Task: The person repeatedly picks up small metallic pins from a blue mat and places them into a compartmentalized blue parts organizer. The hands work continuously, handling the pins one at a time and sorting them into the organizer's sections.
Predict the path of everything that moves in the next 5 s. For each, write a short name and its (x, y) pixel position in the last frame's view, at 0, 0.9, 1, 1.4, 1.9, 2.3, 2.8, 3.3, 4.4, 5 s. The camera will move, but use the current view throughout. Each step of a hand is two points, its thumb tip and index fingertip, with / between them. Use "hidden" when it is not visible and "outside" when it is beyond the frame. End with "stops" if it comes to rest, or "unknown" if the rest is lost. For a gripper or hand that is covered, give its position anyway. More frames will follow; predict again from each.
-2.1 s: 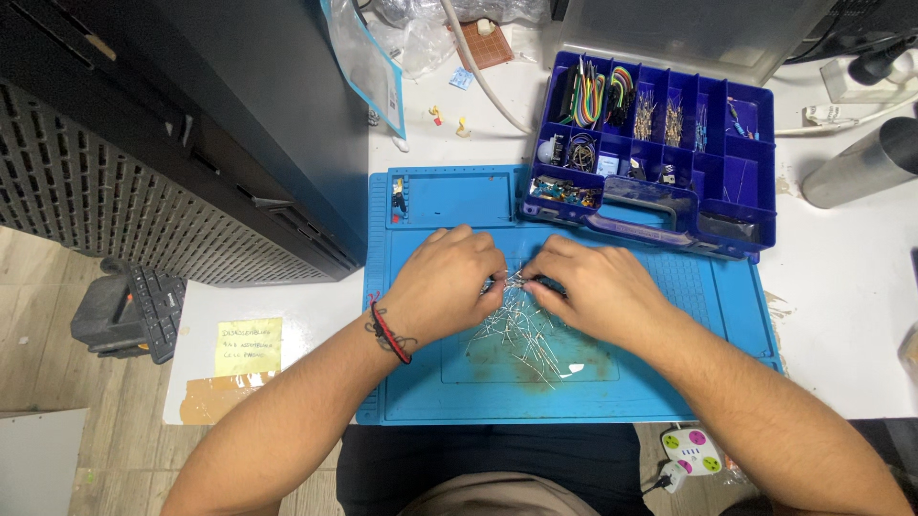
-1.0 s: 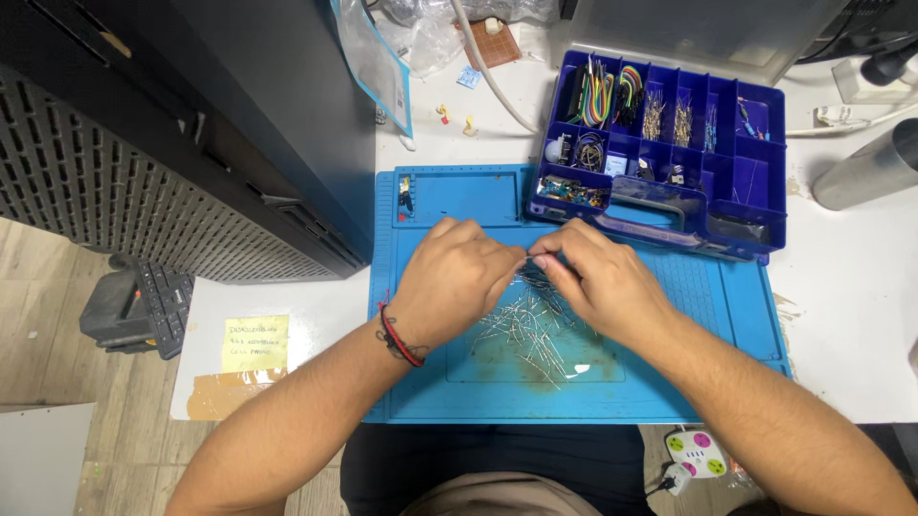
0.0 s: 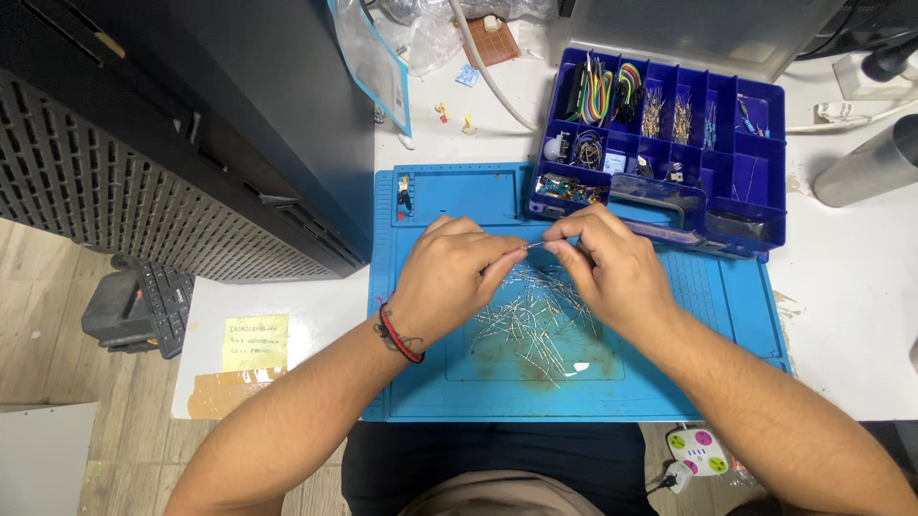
thin metal-lead resistor: (535, 245) (531, 251) (531, 252) (618, 176) hidden hidden hidden hidden hidden hidden
small bunch of metal-lead resistors: hidden hidden hidden hidden hidden hidden (517, 273) (525, 256) stops
left hand: (515, 256)/(526, 247) (515, 259)/(526, 254) (515, 259)/(526, 257) (516, 252)/(517, 213) (481, 241)/(502, 226) (495, 273)/(495, 259) (500, 271)/(495, 272) (510, 261)/(512, 251) (520, 248)/(526, 241) (521, 252)/(529, 248)
right hand: (552, 237)/(551, 238) (542, 247)/(535, 244) (541, 245)/(535, 249) (636, 166)/(633, 180) (681, 113)/(704, 96) (558, 229)/(555, 215) (518, 293)/(519, 271) (533, 260)/(530, 252) (538, 240)/(537, 238) (538, 242)/(536, 239)

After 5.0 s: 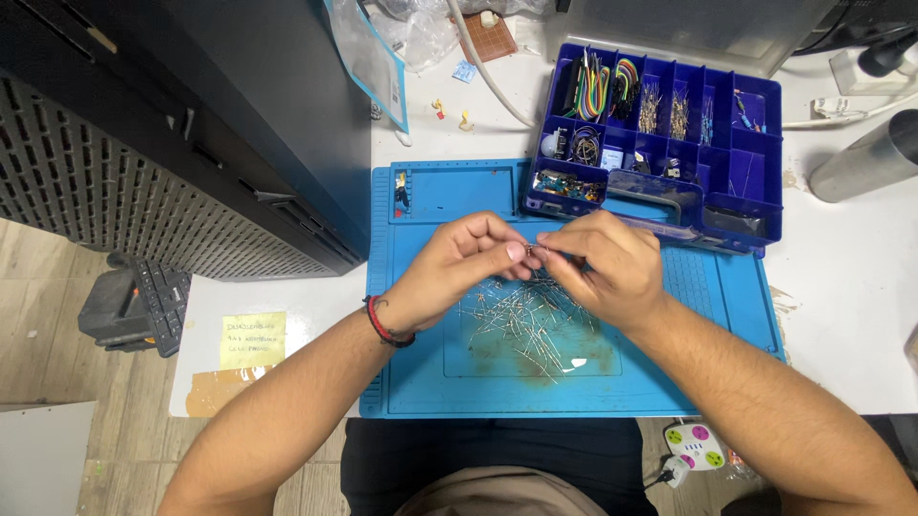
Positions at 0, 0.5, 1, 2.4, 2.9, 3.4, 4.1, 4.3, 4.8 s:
small bunch of metal-lead resistors: (529, 247) (533, 239) (527, 242) (540, 241) (533, 236) (530, 233) (528, 243) (506, 212) (491, 197)
left hand: (521, 249)/(529, 244) (538, 268)/(532, 210) (518, 245)/(539, 233) (527, 256)/(545, 241) (515, 239)/(533, 230) (515, 246)/(528, 246) (518, 252)/(538, 244) (480, 219)/(511, 208) (477, 206)/(491, 191)
right hand: (539, 238)/(537, 235) (544, 237)/(542, 235) (534, 239)/(530, 237) (550, 228)/(549, 230) (554, 232)/(565, 239) (542, 240)/(538, 216) (532, 246)/(535, 236) (524, 253)/(535, 227) (469, 349)/(466, 356)

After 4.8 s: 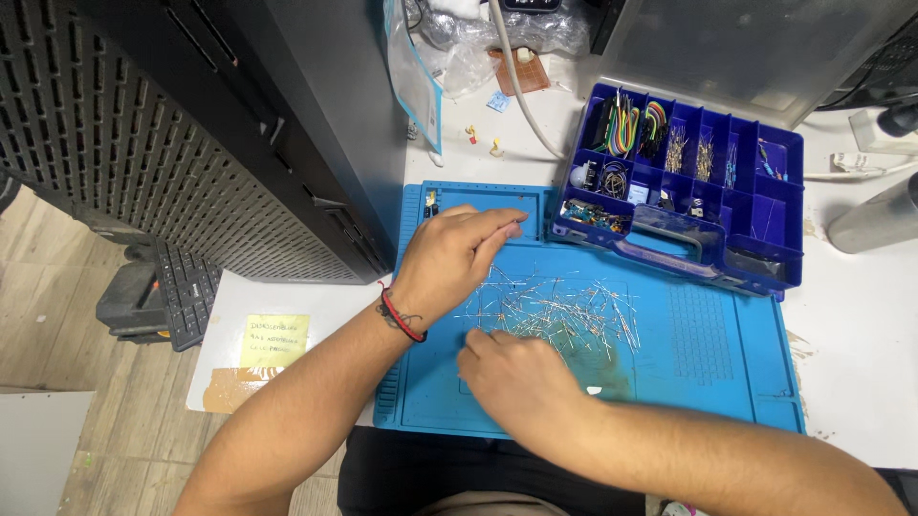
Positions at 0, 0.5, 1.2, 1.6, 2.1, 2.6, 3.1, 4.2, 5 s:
small bunch of metal-lead resistors: (522, 222) (526, 224) (544, 256) (548, 247) (548, 249) (546, 251) (525, 228) (534, 256) (534, 253)
left hand: (509, 230)/(522, 217) (517, 230)/(526, 225) (533, 254)/(547, 245) (534, 258)/(547, 244) (531, 251)/(544, 240) (533, 257)/(547, 244) (505, 232)/(525, 224) (525, 256)/(531, 252) (523, 259)/(530, 254)
right hand: (484, 368)/(482, 376) (494, 346)/(498, 342) (545, 261)/(569, 243) (552, 248)/(556, 238) (554, 241)/(554, 246) (556, 242)/(556, 247) (540, 264)/(541, 237) (540, 264)/(540, 262) (544, 256)/(554, 236)

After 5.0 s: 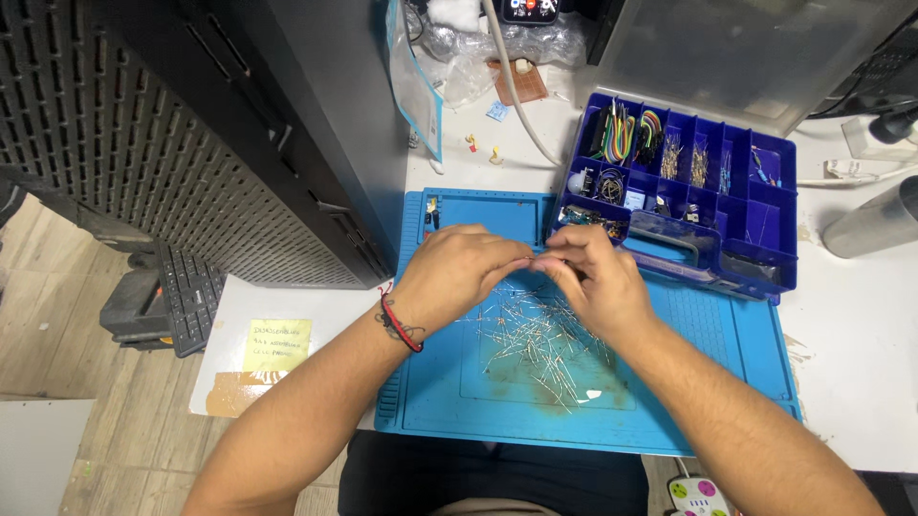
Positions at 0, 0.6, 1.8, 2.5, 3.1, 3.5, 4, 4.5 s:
small bunch of metal-lead resistors: (534, 258) (506, 222) (547, 258) (534, 246) (537, 247) (541, 251) (606, 211) hidden
left hand: (522, 264)/(530, 259) (504, 226)/(513, 214) (535, 266)/(544, 257) (520, 243)/(528, 239) (519, 249)/(535, 243) (525, 257)/(539, 251) (511, 237)/(528, 229) (537, 264)/(542, 262)
right hand: (543, 261)/(553, 241) (492, 297)/(485, 294) (559, 257)/(559, 257) (542, 266)/(554, 242) (555, 251)/(550, 254) (552, 257)/(549, 252) (631, 217)/(616, 223) (733, 171)/(757, 154)

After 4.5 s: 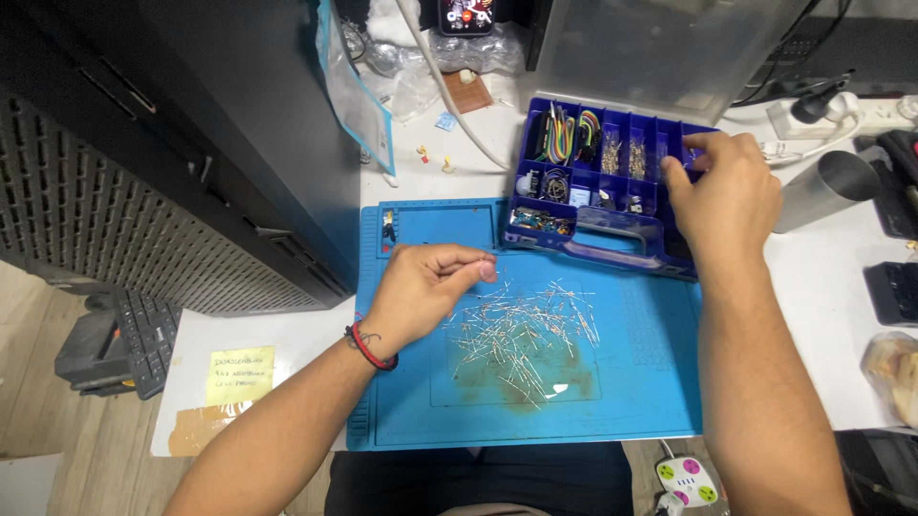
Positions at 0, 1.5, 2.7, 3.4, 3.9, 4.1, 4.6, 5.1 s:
small bunch of metal-lead resistors: hidden (493, 273) (490, 262) (482, 274) (495, 270) (488, 269) (502, 272) (535, 218)
left hand: (491, 266)/(496, 264) (465, 269)/(471, 277) (482, 263)/(486, 262) (489, 283)/(494, 276) (485, 280)/(502, 270) (497, 295)/(495, 262) (494, 274)/(507, 268) (497, 254)/(487, 240)
right hand: (669, 161)/(688, 143) (530, 273)/(522, 276) (505, 267)/(514, 255) (504, 275)/(495, 273) (507, 265)/(508, 262) (505, 260)/(511, 261) (508, 262)/(511, 265) (555, 209)/(559, 214)

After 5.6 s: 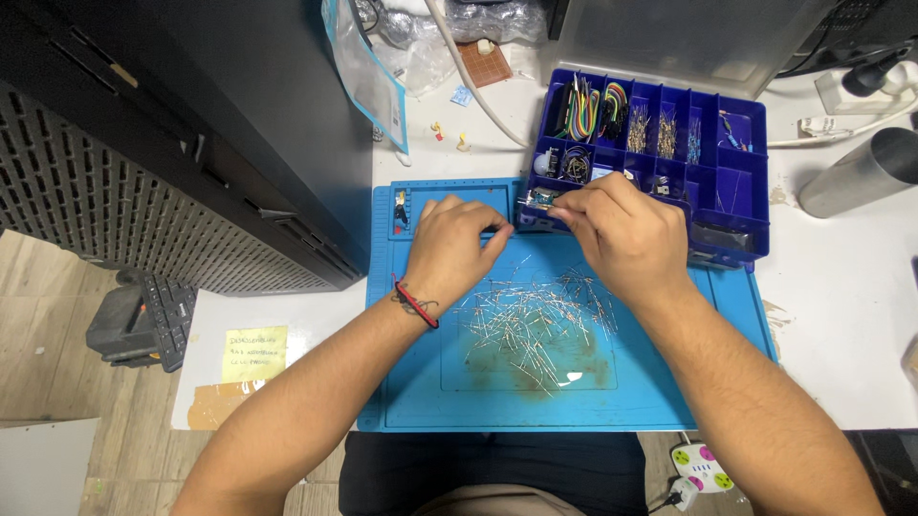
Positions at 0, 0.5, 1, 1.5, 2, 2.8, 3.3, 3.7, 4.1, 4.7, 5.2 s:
small bunch of metal-lead resistors: (542, 206) (548, 206) (507, 246) (513, 234) (511, 241) (512, 248) (508, 247) (512, 257) (518, 247) (524, 244) (650, 118)
left hand: (505, 234)/(503, 230) (493, 218)/(503, 206) (499, 225)/(503, 209) (499, 233)/(502, 215) (501, 239)/(510, 218) (503, 251)/(508, 238) (492, 250)/(503, 249) (497, 260)/(507, 258) (503, 251)/(510, 242) (517, 257)/(518, 211) (507, 263)/(507, 249)
right hand: (561, 195)/(565, 203) (567, 195)/(571, 202) (515, 243)/(517, 239) (534, 232)/(534, 234) (529, 231)/(529, 238) (519, 245)/(524, 249) (517, 248)/(522, 250) (522, 249)/(532, 254) (526, 244)/(534, 251) (537, 240)/(544, 246) (661, 132)/(670, 123)

